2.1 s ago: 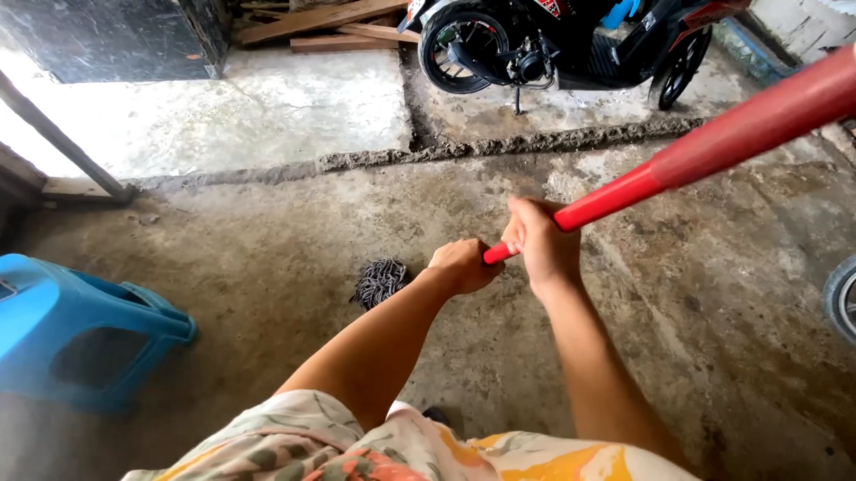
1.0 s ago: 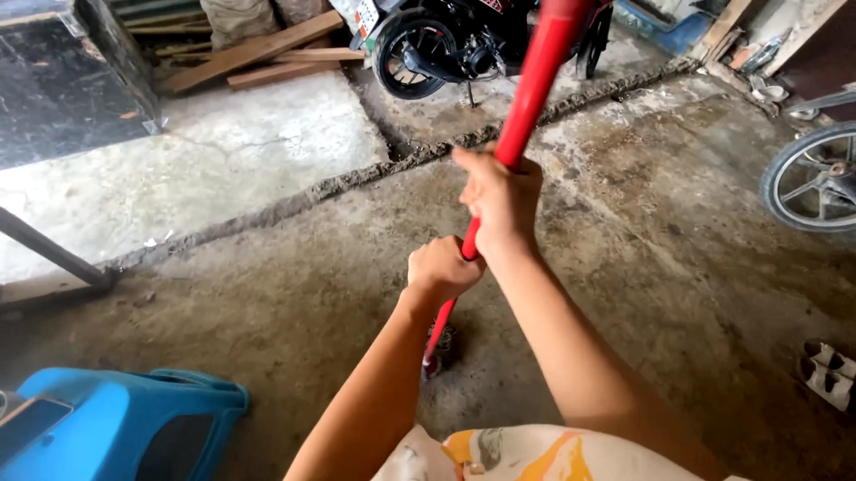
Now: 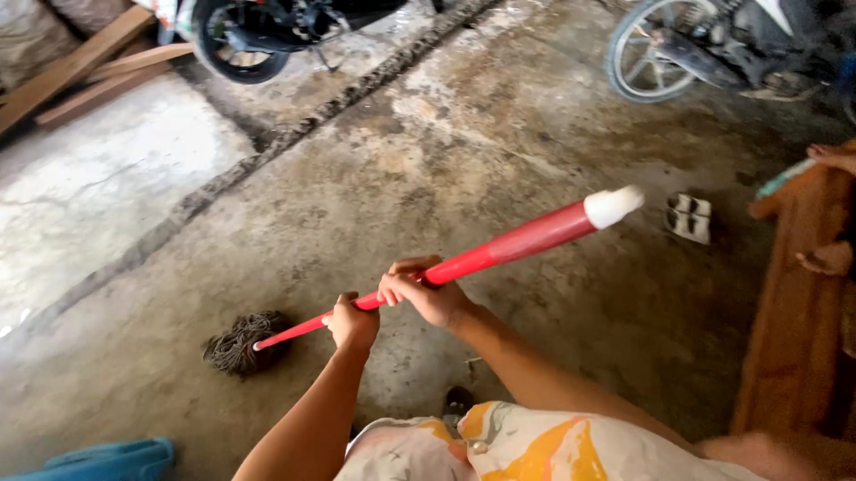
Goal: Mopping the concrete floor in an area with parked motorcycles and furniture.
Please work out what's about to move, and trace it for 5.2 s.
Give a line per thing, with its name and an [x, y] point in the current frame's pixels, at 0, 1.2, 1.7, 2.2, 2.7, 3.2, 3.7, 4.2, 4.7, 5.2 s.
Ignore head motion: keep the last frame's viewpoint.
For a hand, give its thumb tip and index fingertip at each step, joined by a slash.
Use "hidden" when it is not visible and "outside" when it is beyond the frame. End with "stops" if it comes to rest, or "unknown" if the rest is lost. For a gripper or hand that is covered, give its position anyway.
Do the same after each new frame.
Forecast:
red-handled string mop: [369, 302] [682, 260] [558, 281] [639, 277] [792, 256] [743, 251] [593, 230] [539, 212] [594, 186] [689, 141]
left hand: [375, 304]/[354, 294] [666, 273]/[627, 279] [543, 295]/[516, 296] [639, 278]/[622, 292] [745, 305]/[743, 294] [680, 286]/[655, 280] [575, 241]/[552, 250] [522, 239]/[506, 236] [562, 214]/[561, 209] [660, 169]/[668, 159]
right hand: [388, 280]/[399, 298] [755, 200]/[767, 233] [595, 214]/[615, 247] [701, 213]/[716, 255] [822, 210]/[814, 249] [738, 214]/[751, 251] [646, 169]/[659, 202] [584, 156]/[591, 183] [661, 122]/[660, 149] [746, 81]/[751, 102]

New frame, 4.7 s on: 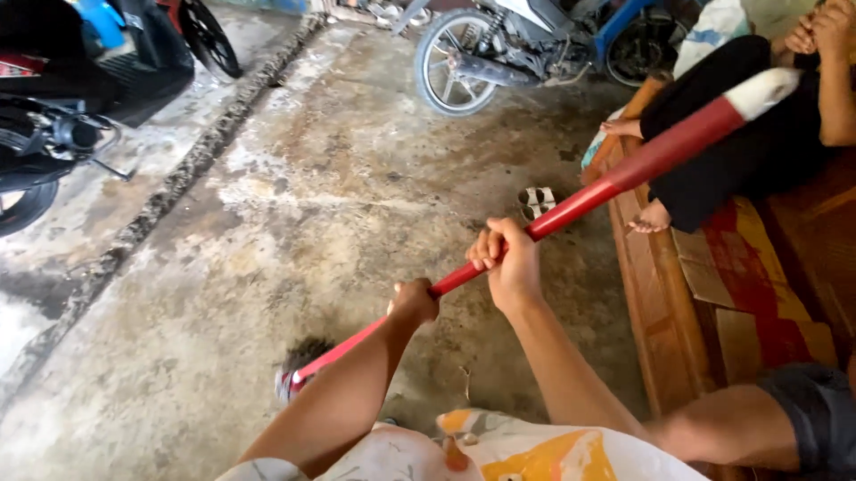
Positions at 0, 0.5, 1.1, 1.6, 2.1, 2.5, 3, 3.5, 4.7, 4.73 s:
red-handled string mop: [455, 279] [524, 196] [584, 138] [477, 175] [333, 246] [325, 235] [402, 166] [494, 112] [266, 177] [257, 184]
left hand: [436, 300]/[433, 292] [509, 218]/[512, 204] [581, 199]/[569, 201] [470, 196]/[461, 203] [327, 264]/[322, 262] [329, 251]/[314, 241] [405, 183]/[396, 179] [487, 150]/[479, 145] [276, 200]/[270, 215] [266, 208]/[260, 221]
right hand: [493, 221]/[504, 252] [552, 140]/[565, 162] [578, 98]/[583, 132] [494, 103]/[501, 138] [350, 205]/[357, 231] [339, 204]/[348, 218] [411, 133]/[424, 146] [478, 83]/[485, 98] [260, 116]/[281, 137] [251, 126]/[271, 145]

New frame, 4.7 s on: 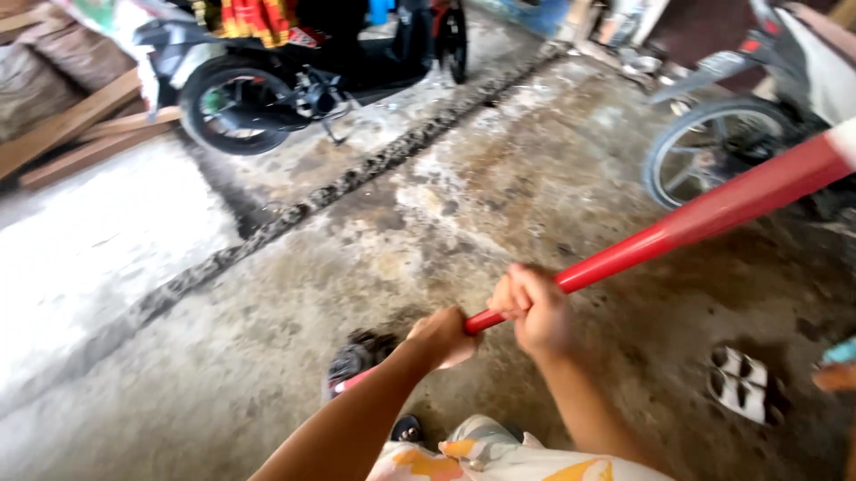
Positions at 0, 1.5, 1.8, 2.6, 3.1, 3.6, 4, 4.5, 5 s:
red-handled string mop: [483, 321] [442, 167] [445, 169] [365, 267] [266, 269] [410, 180] [515, 153] [528, 178] [530, 233]
left hand: [475, 338]/[460, 343] [458, 177]/[455, 179] [454, 185]/[456, 190] [355, 286]/[351, 288] [262, 290]/[262, 290] [398, 209]/[402, 207] [511, 179]/[522, 159] [537, 206]/[541, 205] [518, 255]/[516, 259]
right hand: [517, 270]/[529, 303] [451, 101]/[461, 136] [457, 95]/[464, 130] [392, 216]/[394, 239] [262, 223]/[260, 242] [428, 114]/[431, 139] [546, 88]/[543, 114] [549, 127]/[534, 147] [567, 179]/[570, 196]

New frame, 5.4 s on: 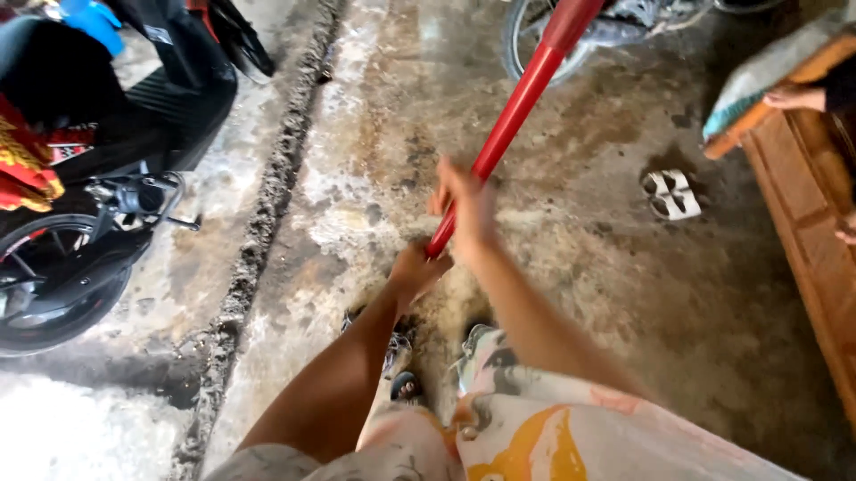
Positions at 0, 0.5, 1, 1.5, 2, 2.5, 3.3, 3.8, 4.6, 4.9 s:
red-handled string mop: [440, 238] [431, 255] [539, 155] [656, 167] [662, 223] [606, 308] [790, 181] outside [676, 135] [542, 232]
left hand: [447, 261]/[438, 264] [425, 275]/[412, 284] [530, 172]/[518, 175] [639, 192]/[624, 192] [636, 244]/[613, 247] [590, 334]/[568, 336] [725, 201]/[695, 209] [829, 118]/[800, 103] [654, 181]/[631, 176] [529, 268]/[518, 271]
right hand: [446, 161]/[451, 194] [440, 182]/[455, 203] [585, 62]/[592, 102] [727, 84]/[714, 129] [736, 151]/[748, 188] [644, 236]/[670, 264] outside outside [766, 0]/[756, 63] [570, 148]/[583, 180]

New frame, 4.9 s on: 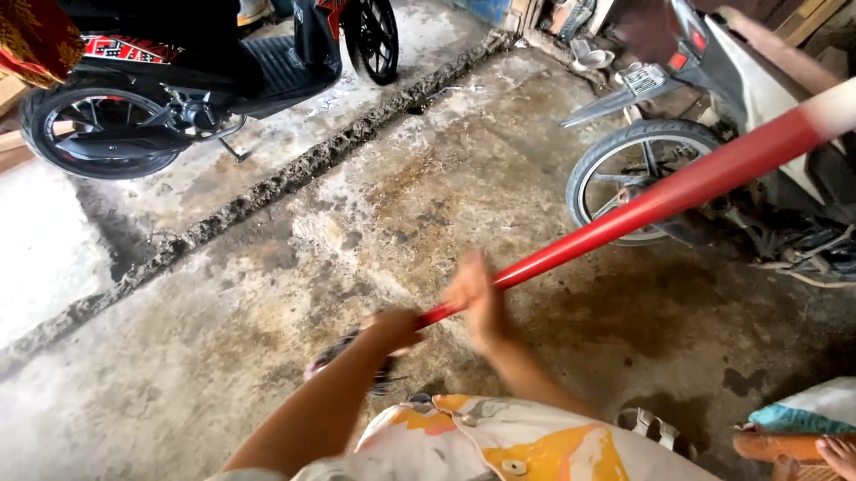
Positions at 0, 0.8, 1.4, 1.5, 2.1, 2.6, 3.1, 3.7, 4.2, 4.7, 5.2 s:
red-handled string mop: [437, 314] [521, 269] [672, 272] [691, 273] [691, 274] [568, 191] [427, 182] [507, 197] [661, 253] [709, 246] [560, 133]
left hand: [424, 339]/[418, 335] [496, 283]/[486, 279] [640, 292]/[626, 281] [656, 296]/[644, 285] [650, 303]/[643, 298] [537, 226]/[533, 229] [417, 211]/[415, 205] [495, 218]/[492, 216] [639, 270]/[635, 268] [680, 278]/[677, 278] [545, 178]/[551, 160]
right hand: [480, 257]/[474, 292] [574, 212]/[585, 246] [787, 210]/[769, 254] [806, 217]/[781, 258] [816, 222]/[788, 259] [632, 122]/[629, 159] [436, 136]/[436, 146] [536, 146]/[550, 170] [725, 197]/[729, 229] [788, 156]/[786, 200] [608, 43]/[599, 90]

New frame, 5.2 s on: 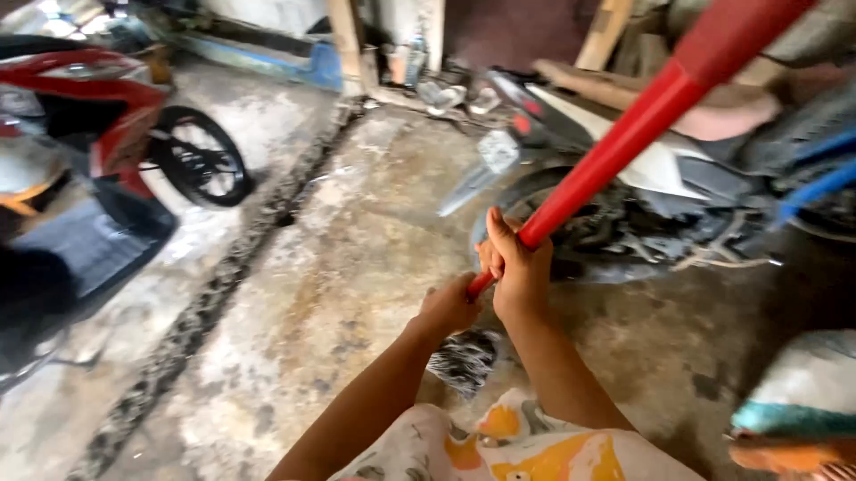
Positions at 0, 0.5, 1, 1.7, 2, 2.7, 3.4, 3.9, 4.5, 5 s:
red-handled string mop: [480, 283] [285, 330] [256, 358] [282, 258] [299, 202] [394, 175] [256, 224] [254, 239] [351, 117] [412, 62]
left hand: [481, 308]/[478, 280] [300, 341]/[297, 337] [274, 380]/[278, 375] [295, 282]/[286, 274] [315, 219]/[307, 214] [406, 194]/[405, 195] [275, 257]/[272, 259] [274, 282]/[265, 283] [350, 157]/[342, 160] [416, 95]/[407, 93]
right hand: [496, 213]/[509, 261] [269, 284]/[295, 314] [206, 306]/[247, 315] [265, 212]/[288, 215] [287, 155]/[302, 165] [386, 132]/[394, 152] [219, 164]/[247, 179] [222, 183]/[242, 194] [349, 56]/[357, 71] [413, 13]/[418, 25]

